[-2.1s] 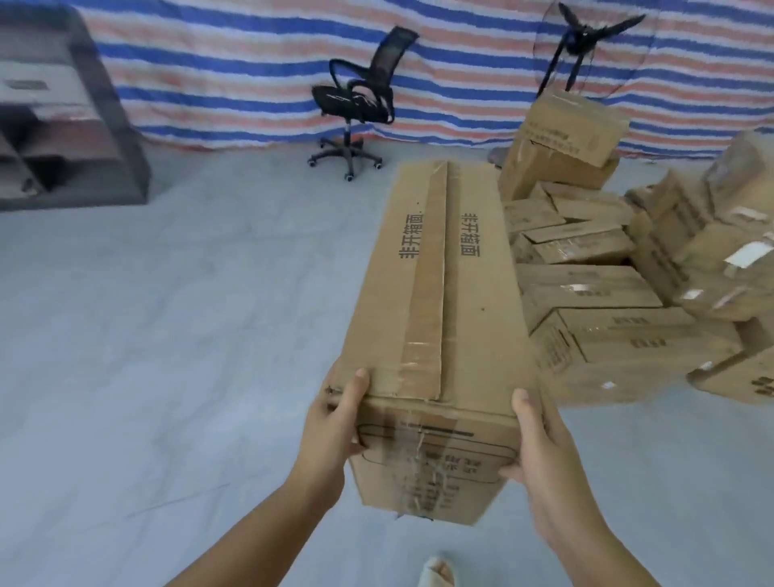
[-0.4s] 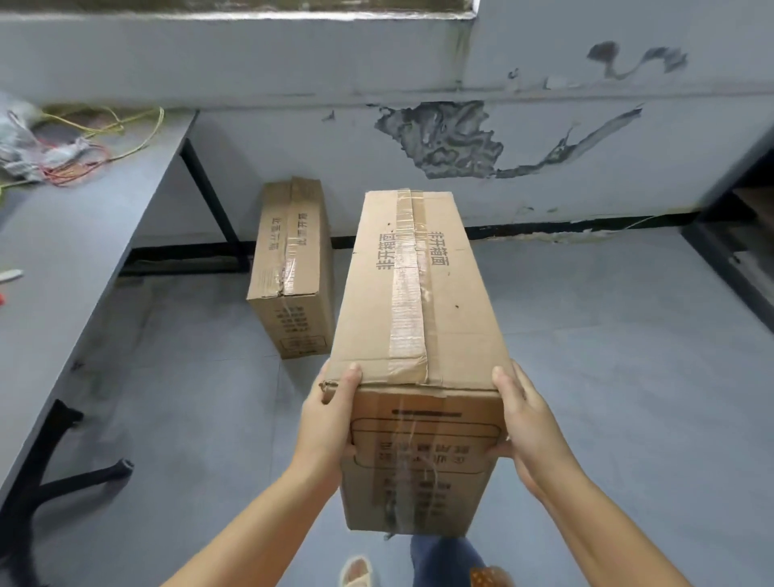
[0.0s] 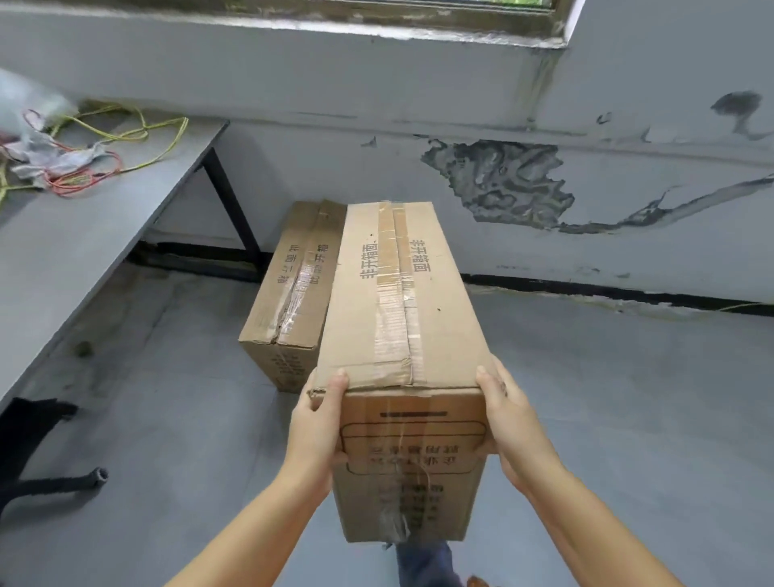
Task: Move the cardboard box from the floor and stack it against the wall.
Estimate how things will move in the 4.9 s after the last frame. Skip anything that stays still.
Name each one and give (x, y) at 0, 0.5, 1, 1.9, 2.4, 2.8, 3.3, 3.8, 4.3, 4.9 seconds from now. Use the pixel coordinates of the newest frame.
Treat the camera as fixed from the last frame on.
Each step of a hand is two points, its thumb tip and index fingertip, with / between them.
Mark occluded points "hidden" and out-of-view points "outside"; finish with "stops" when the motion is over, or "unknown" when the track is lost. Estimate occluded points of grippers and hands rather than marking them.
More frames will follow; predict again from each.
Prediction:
long taped cardboard box: (402, 353) (390, 332) (387, 344) (378, 288) (371, 300) (371, 300) (371, 300) (371, 300) (371, 300) hidden
left hand: (342, 366)/(344, 363) (347, 318)/(345, 320) (336, 371)/(335, 376) (320, 343)/(329, 344) (300, 342)/(300, 349) (293, 328)/(304, 314) (337, 340)/(334, 334) (277, 327)/(299, 306) outside unknown
right hand: (479, 362)/(473, 344) (428, 312)/(426, 303) (405, 373)/(413, 360) (391, 345)/(395, 328) (401, 347)/(413, 339) (422, 320)/(429, 305) (538, 362)/(538, 333) (453, 565)/(532, 532) unknown

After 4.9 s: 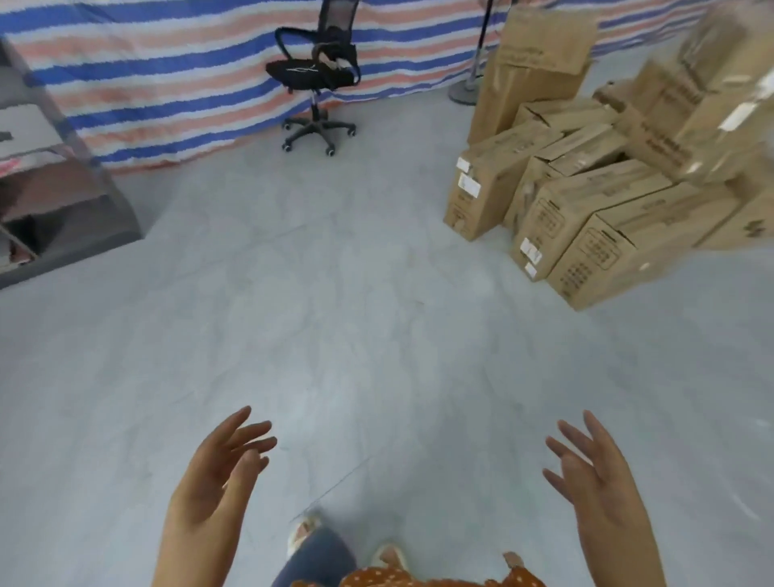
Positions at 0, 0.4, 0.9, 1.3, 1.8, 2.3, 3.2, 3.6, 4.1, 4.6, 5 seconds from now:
long taped cardboard box: (631, 242) (631, 242) (631, 242) (631, 242) (631, 242) (631, 242) (636, 252) (657, 239) (692, 222) (710, 187) (711, 167)
left hand: (253, 474)/(259, 403) (420, 290)/(432, 266) (502, 173)/(522, 157) (607, 120)/(620, 105) (642, 96)/(644, 94) (642, 150)/(639, 153) (618, 225)/(603, 231) (644, 206)/(626, 212) (688, 158)/(701, 147) (712, 106)/(702, 112) (726, 103)/(726, 101)
right hand: (581, 485)/(579, 410) (648, 362)/(662, 346) (677, 215)/(695, 223) outside (767, 131)/(769, 153) (717, 156)/(720, 167) (647, 247)/(649, 255) (686, 215)/(684, 233) (736, 186)/(734, 190) outside outside

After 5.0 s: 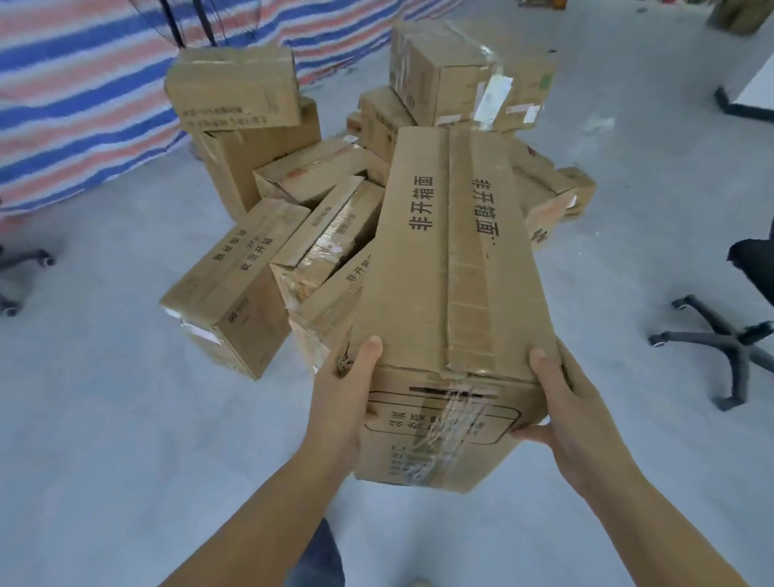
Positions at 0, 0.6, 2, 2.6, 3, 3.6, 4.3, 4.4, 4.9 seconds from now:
long taped cardboard box: (450, 303) (181, 506) hidden hidden hidden hidden hidden hidden hidden
left hand: (375, 338)/(377, 324) outside unknown
right hand: (536, 346)/(533, 324) outside unknown

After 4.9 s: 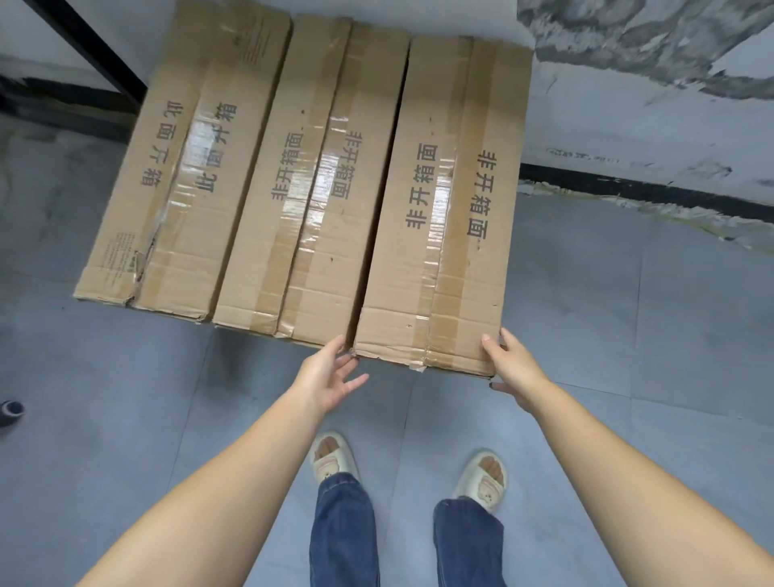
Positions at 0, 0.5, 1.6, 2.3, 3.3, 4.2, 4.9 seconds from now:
long taped cardboard box: (445, 206) (422, 211) stops
left hand: (348, 338)/(349, 339) (269, 577)/(306, 509) unknown
right hand: (482, 332)/(484, 323) outside/(773, 488) unknown

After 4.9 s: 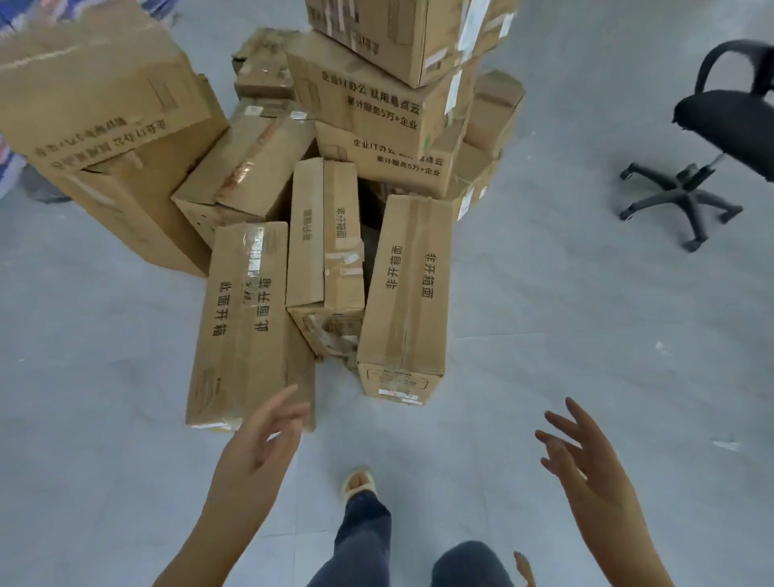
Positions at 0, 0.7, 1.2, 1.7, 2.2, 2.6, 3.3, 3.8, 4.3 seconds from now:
long taped cardboard box with white labels: (406, 293) (407, 301) (420, 277) (436, 282) (457, 263) (505, 307) outside hidden hidden
left hand: (299, 423)/(308, 389) (380, 348)/(371, 347) (391, 310)/(379, 314) (382, 310)/(385, 308) (400, 338)/(408, 337) (521, 478)/(525, 457) unknown
right hand: (547, 441)/(558, 398) (430, 357)/(437, 348) (456, 312)/(459, 314) (486, 316)/(484, 300) (562, 325)/(556, 298) (730, 394)/(708, 349) unknown

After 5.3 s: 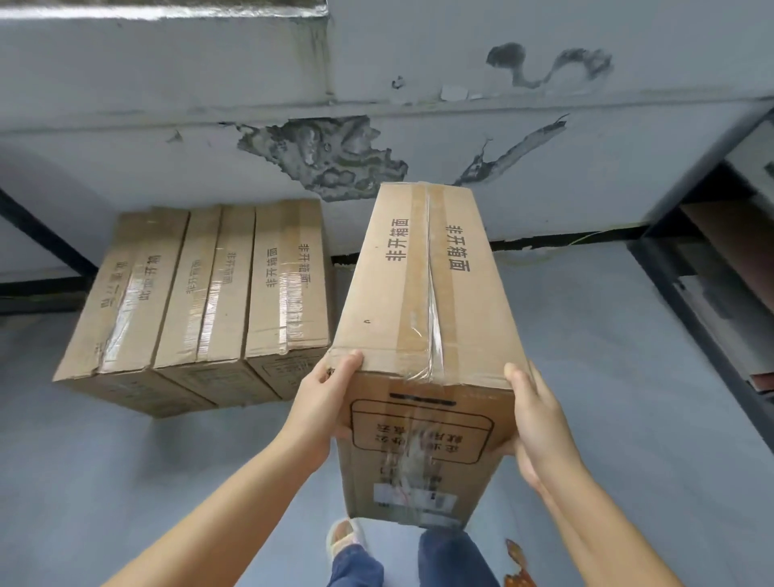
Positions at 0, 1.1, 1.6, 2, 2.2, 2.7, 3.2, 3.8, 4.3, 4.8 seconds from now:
long taped cardboard box with white labels: (423, 339) (372, 302) (355, 272) (354, 272) (357, 274) (358, 281) stops
left hand: (358, 346)/(366, 345) (347, 353)/(348, 359) (326, 336)/(332, 334) (326, 339)/(329, 335) (327, 340)/(331, 339) (317, 318)/(308, 314) (346, 327)/(338, 298) (282, 338)/(302, 298) (375, 528)/(403, 482) outside
right hand: (505, 362)/(495, 343) (416, 339)/(416, 331) (393, 320)/(392, 310) (392, 321)/(390, 310) (394, 325)/(394, 315) (404, 298)/(408, 279) (493, 305)/(491, 261) (464, 446)/(506, 404) outside unknown

